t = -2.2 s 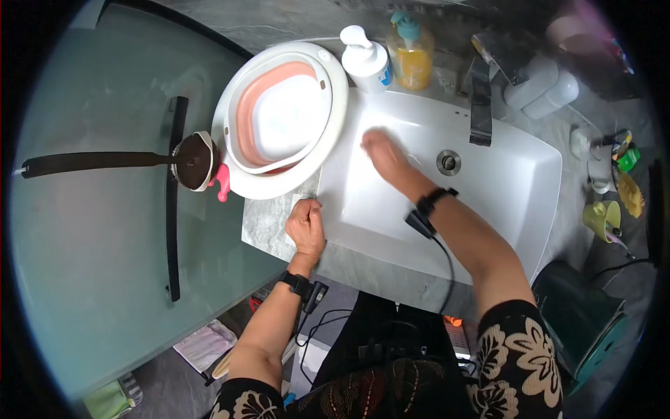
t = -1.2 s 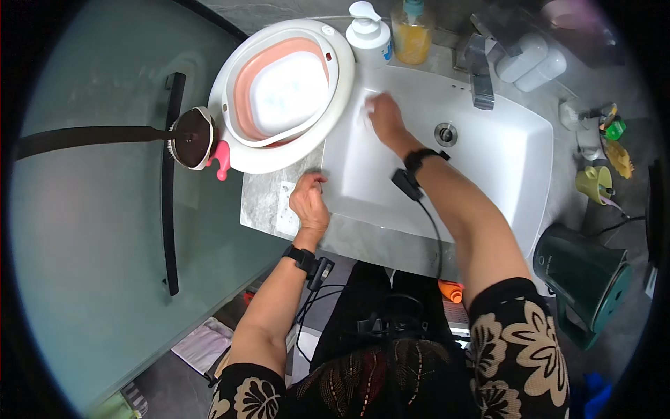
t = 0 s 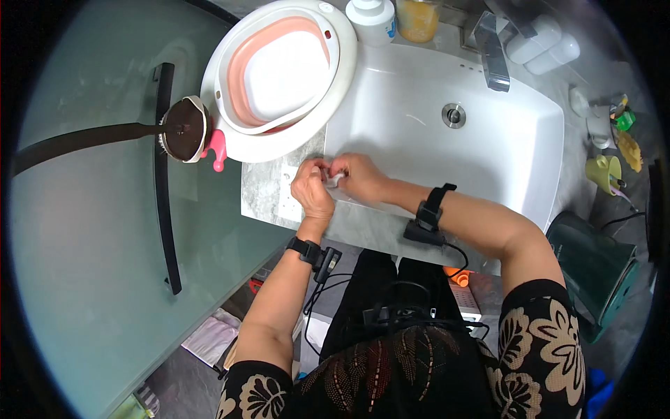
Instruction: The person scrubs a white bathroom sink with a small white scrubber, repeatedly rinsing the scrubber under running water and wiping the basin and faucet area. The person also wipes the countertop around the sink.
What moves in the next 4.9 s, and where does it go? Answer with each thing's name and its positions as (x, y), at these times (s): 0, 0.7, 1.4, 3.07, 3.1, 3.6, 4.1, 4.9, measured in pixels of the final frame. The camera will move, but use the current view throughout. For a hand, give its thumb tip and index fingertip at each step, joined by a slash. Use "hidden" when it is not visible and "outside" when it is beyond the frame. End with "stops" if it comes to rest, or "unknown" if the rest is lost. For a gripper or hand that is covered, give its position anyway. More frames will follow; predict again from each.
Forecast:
small white scrubber: (334, 180) (342, 179) (350, 178) hidden hidden hidden hidden hidden
left hand: (312, 167)/(326, 167) (308, 162)/(324, 162) (306, 147)/(322, 148) (538, 223)/(535, 217) (529, 219)/(526, 213) (460, 206)/(460, 202) (460, 202)/(462, 198) (429, 182)/(427, 177)
right hand: (340, 184)/(332, 174) (345, 182)/(341, 175) (360, 180)/(357, 177) (502, 220)/(502, 215) (492, 217)/(492, 210) (516, 205)/(518, 207) (522, 219)/(521, 220) (422, 209)/(423, 209)

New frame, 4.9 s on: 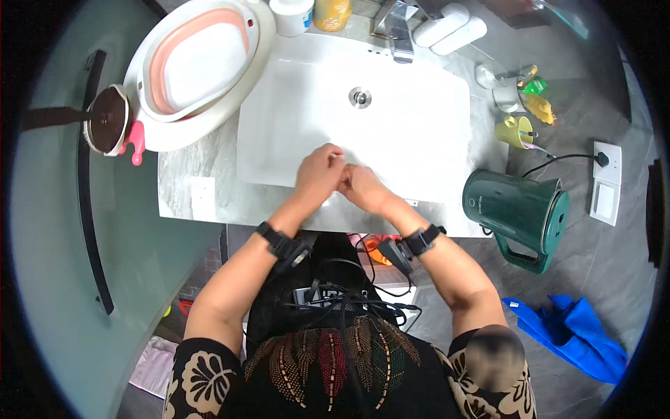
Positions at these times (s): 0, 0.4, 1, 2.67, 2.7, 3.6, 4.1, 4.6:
small white scrubber: hidden hidden hidden hidden hidden (420, 88) (411, 88) (399, 97)
left hand: (340, 157)/(337, 155) (283, 164)/(281, 157) (270, 161)/(270, 161) stops
right hand: (336, 185)/(337, 186) (441, 187)/(442, 188) (450, 171)/(450, 175) (430, 180)/(430, 181) (428, 182)/(429, 184) (415, 88)/(419, 86) (406, 95)/(405, 90) (398, 99)/(396, 101)

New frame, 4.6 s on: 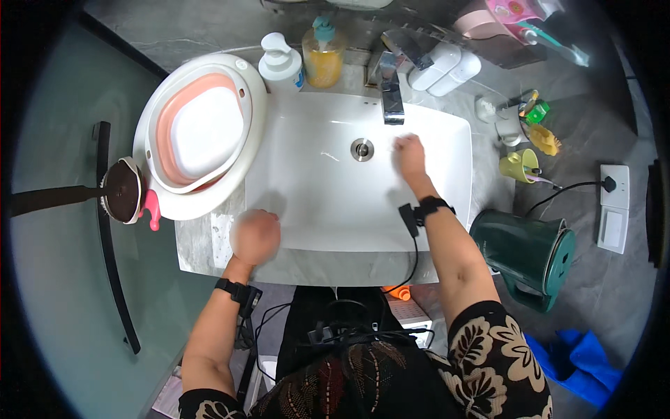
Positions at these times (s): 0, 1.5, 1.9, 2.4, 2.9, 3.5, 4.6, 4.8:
small white scrubber: (400, 140) (432, 117) (350, 107) (336, 122) (426, 144) (406, 117) (431, 138) (397, 137)
right hand: (399, 143)/(397, 145) (430, 115)/(433, 119) (338, 107)/(345, 107) (331, 126)/(328, 127) (427, 147)/(425, 147) (394, 117)/(402, 112) (434, 138)/(433, 139) (373, 135)/(370, 133)

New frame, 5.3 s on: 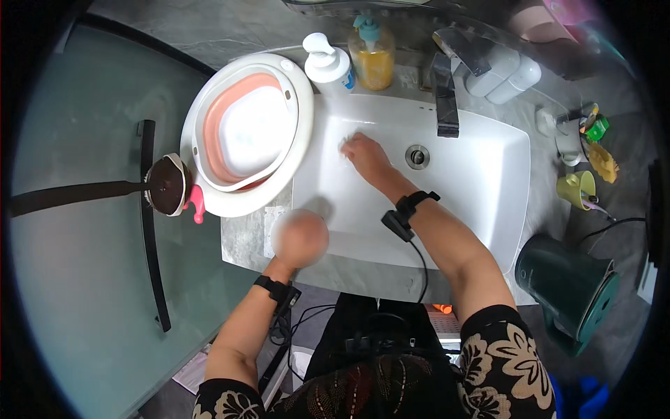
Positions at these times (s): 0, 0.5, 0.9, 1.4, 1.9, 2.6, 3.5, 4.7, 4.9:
small white scrubber: (344, 145) (365, 121) (336, 104) (383, 109) (351, 119) (327, 139) (316, 208) (305, 183) (319, 126)
right hand: (348, 153)/(346, 153) (369, 127)/(366, 125) (339, 108)/(342, 107) (382, 108)/(383, 108) (355, 126)/(356, 125) (328, 157)/(328, 155) (320, 216)/(324, 214) (308, 178)/(311, 175) (319, 123)/(318, 123)

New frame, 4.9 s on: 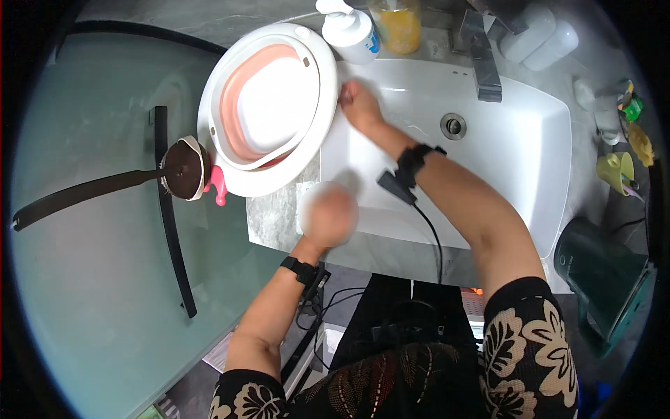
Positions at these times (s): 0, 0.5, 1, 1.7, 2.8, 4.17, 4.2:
small white scrubber: (342, 97) (336, 185) (396, 203) (356, 191) (370, 199) (352, 137) (354, 122)
left hand: (349, 209)/(348, 207) (331, 199)/(332, 181) (294, 220)/(303, 203) (312, 226)/(315, 206) (344, 208)/(342, 195) (325, 205)/(331, 184) (325, 205)/(331, 184)
right hand: (342, 95)/(341, 95) (337, 187)/(339, 182) (398, 209)/(401, 203) (363, 193)/(369, 189) (379, 203)/(383, 200) (354, 137)/(357, 139) (354, 118)/(358, 122)

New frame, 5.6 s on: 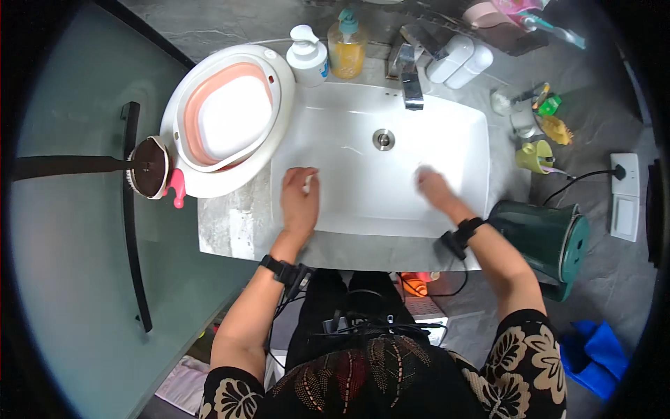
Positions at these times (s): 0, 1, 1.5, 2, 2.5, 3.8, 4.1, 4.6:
small white scrubber: (420, 178) (442, 127) (433, 118) (369, 112) (329, 116) (365, 102) (451, 112) (445, 118)
left hand: (315, 177)/(315, 173) (343, 195)/(342, 194) (342, 197)/(342, 196) (341, 198)/(340, 196) (339, 199)/(339, 197) (339, 199)/(339, 199) (342, 197)/(342, 197) (336, 197)/(336, 196)
right hand: (420, 185)/(421, 184) (441, 129)/(440, 129) (430, 126)/(428, 122) (380, 110)/(380, 112) (329, 119)/(330, 120) (367, 106)/(377, 112) (442, 115)/(444, 121) (443, 117)/(445, 125)

